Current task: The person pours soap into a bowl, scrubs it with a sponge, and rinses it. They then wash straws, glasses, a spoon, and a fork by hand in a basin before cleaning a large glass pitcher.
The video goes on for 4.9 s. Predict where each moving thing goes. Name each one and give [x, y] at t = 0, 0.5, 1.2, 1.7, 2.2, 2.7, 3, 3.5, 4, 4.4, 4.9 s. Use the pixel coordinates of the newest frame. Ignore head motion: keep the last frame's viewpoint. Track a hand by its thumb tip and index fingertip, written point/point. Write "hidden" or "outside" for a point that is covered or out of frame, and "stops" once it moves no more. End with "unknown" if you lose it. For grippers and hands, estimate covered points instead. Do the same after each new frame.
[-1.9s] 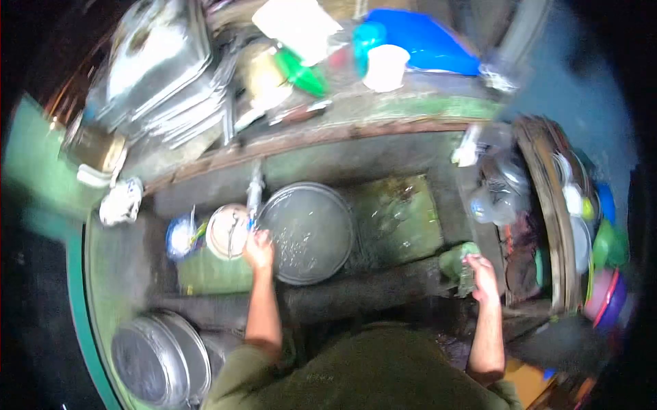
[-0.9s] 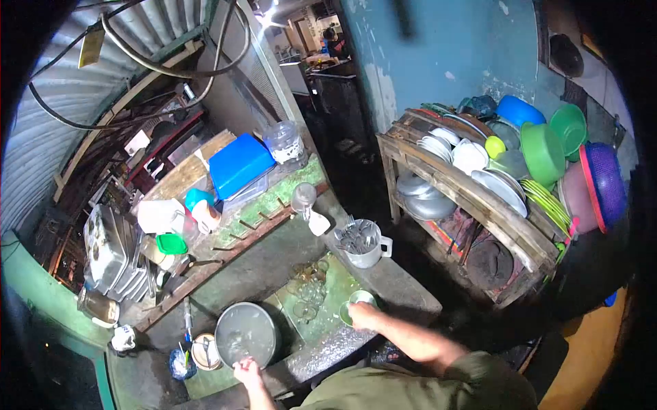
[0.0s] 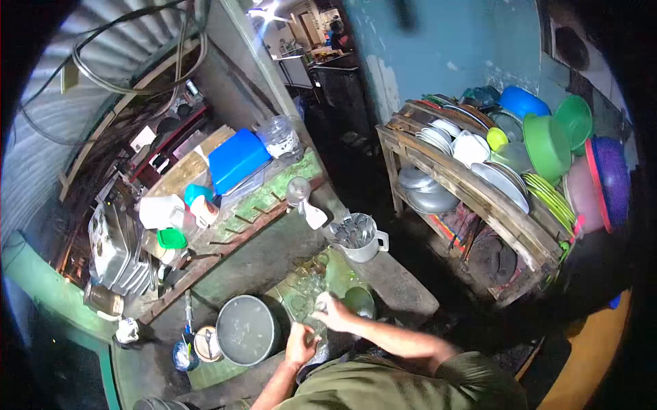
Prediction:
green scouring sponge: [320, 306] [287, 328] [243, 319] [251, 322] [255, 316] [234, 322] [231, 330] [230, 311] [243, 311] [236, 319] [285, 326]
clear drinking glass: [313, 332] [268, 326] [240, 316] [245, 324] [253, 319] [235, 324] [226, 333] [237, 343] [238, 332] [225, 330] [252, 336]
left hand: [315, 338]/[309, 333] [270, 320]/[263, 322] [221, 315]/[226, 307] [224, 317]/[232, 314] [229, 314]/[246, 314] [216, 322]/[226, 320] [214, 332]/[218, 329] [233, 344]/[236, 331] [245, 340]/[237, 320] [236, 335]/[218, 322] [253, 336]/[258, 335]
right hand: [314, 313]/[318, 300] [289, 344]/[289, 331] [249, 332]/[235, 320] [259, 337]/[240, 329] [266, 333]/[255, 320] [237, 329]/[232, 322] [232, 340]/[228, 335] [224, 296]/[230, 303] [236, 311]/[237, 308] [230, 316]/[229, 314] [281, 325]/[289, 316]

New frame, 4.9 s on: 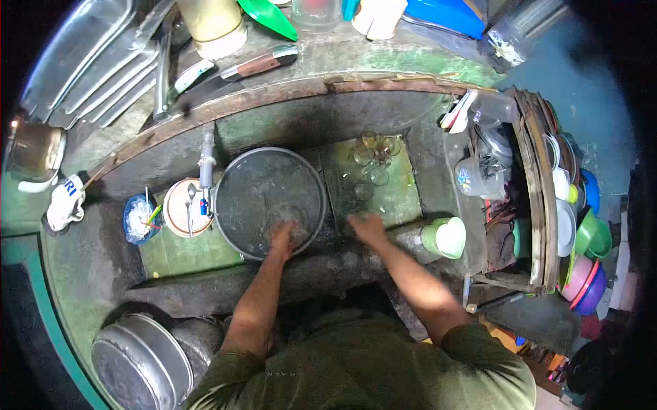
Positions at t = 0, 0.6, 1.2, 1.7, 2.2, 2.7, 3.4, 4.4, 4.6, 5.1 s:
green scouring sponge: [351, 223] hidden hidden [349, 238] [387, 213] [418, 257] [460, 234] [455, 239] [430, 246] [428, 246]
clear drinking glass: [363, 192] [360, 192] [288, 213] [326, 203] [362, 214] [400, 253] [488, 247] [472, 257] [455, 271] [438, 270]
left hand: [294, 222]/[291, 218] [290, 229]/[270, 214] [271, 227]/[268, 223] [341, 212]/[322, 184] [334, 196]/[347, 194] [366, 220]/[389, 220] [475, 239]/[465, 220] [433, 221]/[432, 213] [426, 242]/[416, 209] [408, 239]/[394, 215]
right hand: [349, 221]/[359, 211] [362, 202]/[365, 202] [299, 212]/[302, 210] [348, 219]/[341, 215] [392, 213]/[397, 204] [419, 276]/[421, 264] [451, 257]/[452, 233] [447, 263]/[444, 241] [433, 265]/[427, 238] [424, 265]/[412, 240]

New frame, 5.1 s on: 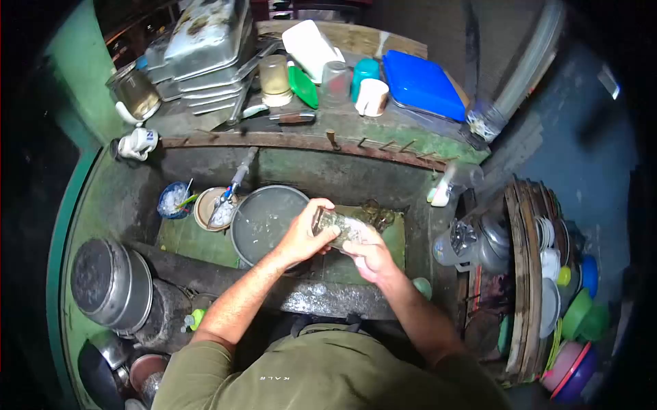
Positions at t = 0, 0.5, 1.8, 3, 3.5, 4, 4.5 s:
green scouring sponge: [349, 234] [363, 242] [341, 235] hidden hidden [312, 246] [369, 238]
clear drinking glass: [337, 228] [358, 239] [322, 249] [277, 242] hidden hidden hidden
clear drinking glass: [367, 235] [367, 235] [367, 235] [354, 245] [300, 236] [301, 228] [330, 225]
left hand: [334, 221]/[331, 209] [354, 236]/[354, 217] [312, 239]/[329, 249] [277, 251]/[272, 235] [279, 236]/[274, 228] [292, 231]/[285, 230] [319, 215]/[325, 218]
right hand: [343, 247]/[338, 226] [355, 249]/[350, 232] [341, 216]/[339, 220] [356, 244]/[363, 251] [303, 233]/[310, 236] [314, 226]/[308, 233] [370, 242]/[378, 228]

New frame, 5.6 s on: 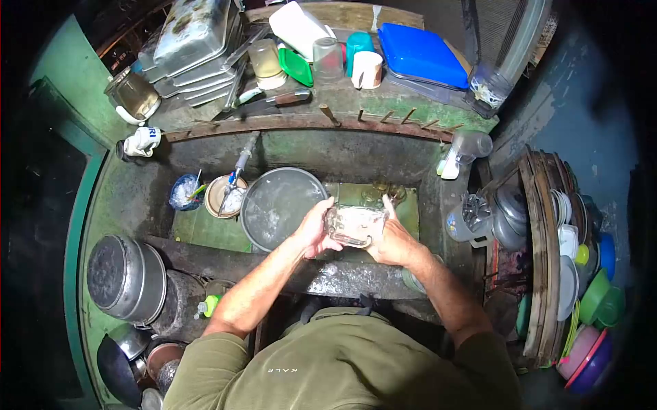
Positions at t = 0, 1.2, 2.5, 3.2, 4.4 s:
green scouring sponge: [360, 225] [333, 210] [336, 228] hidden [343, 233]
clear drinking glass: [353, 225] [318, 209] [303, 204] [278, 214] hidden
clear glass mug: [372, 196] [372, 196] hidden [341, 200] [322, 201]
left hand: [334, 199]/[352, 213] [326, 215]/[312, 191] [306, 208]/[305, 211] [289, 232]/[272, 215] [329, 212]/[326, 186]
right hand: [365, 241]/[352, 223] [324, 208]/[324, 207] [331, 228]/[333, 221] [342, 207]/[348, 208] [354, 216]/[339, 219]

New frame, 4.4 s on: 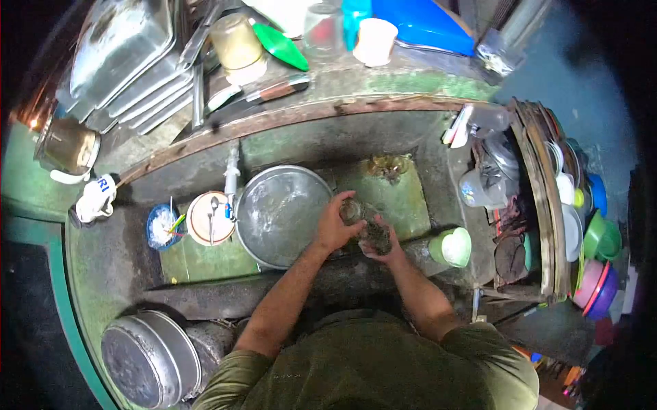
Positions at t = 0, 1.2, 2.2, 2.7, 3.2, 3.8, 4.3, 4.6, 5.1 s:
green scouring sponge: [376, 237] [439, 242] [374, 242] [347, 198] [330, 210] hidden hidden hidden hidden
clear glass mug: [352, 212] [444, 245] [372, 250] [335, 230] [310, 223] [297, 219] [289, 232] hidden hidden
amber glass mug: [396, 167] [396, 167] [396, 167] [396, 167] [396, 167] [393, 190] [399, 186] [338, 223] [316, 229]
left hand: [362, 222]/[351, 192] [406, 218]/[416, 229] [337, 220]/[348, 222] [345, 247]/[327, 207] [293, 218]/[324, 215] [313, 233]/[293, 226] [302, 242]/[285, 237] [291, 245]/[279, 230] [301, 247]/[297, 236]
right hand: [381, 214]/[370, 223] [436, 268]/[428, 250] [373, 266]/[361, 251] [350, 167]/[362, 180] [330, 201]/[325, 198] [392, 179]/[389, 180] [398, 193]/[402, 192] [346, 214]/[348, 218] [319, 215]/[319, 216]

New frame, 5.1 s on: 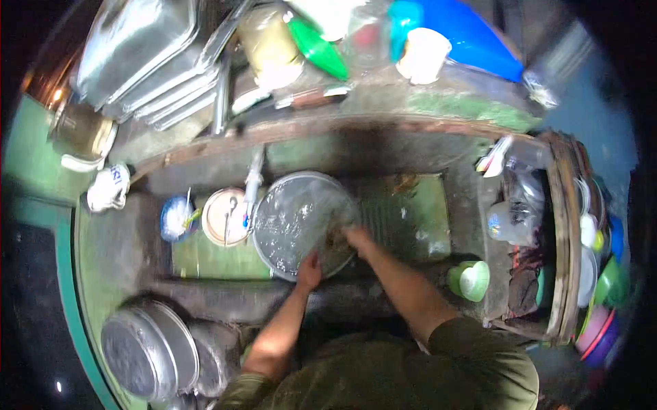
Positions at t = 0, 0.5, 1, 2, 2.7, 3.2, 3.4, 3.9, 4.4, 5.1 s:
green scouring sponge: hidden [405, 275] [446, 334] [484, 332] [509, 299] [478, 291] [465, 283] [461, 291] [448, 292] [383, 280]
amber glass mug: [335, 244] [418, 252] [332, 233] [404, 211] [438, 235] [438, 268] [446, 267] [444, 271] [433, 269] [370, 275]
left hand: [318, 261]/[315, 249] [410, 265]/[408, 240] [320, 234]/[330, 237] [395, 218]/[404, 215] [459, 250]/[452, 223] [443, 268]/[452, 259] [448, 270]/[446, 260] [442, 265]/[440, 255] [430, 270]/[428, 266] [367, 291]/[369, 268]
right hand: [340, 230]/[340, 232] [411, 267]/[402, 265] [451, 323]/[443, 321] [490, 322]/[485, 321] [513, 301]/[515, 287] [478, 310]/[478, 300] [463, 300]/[462, 280] [457, 308]/[455, 286] [444, 310]/[443, 293] [381, 293]/[374, 271]

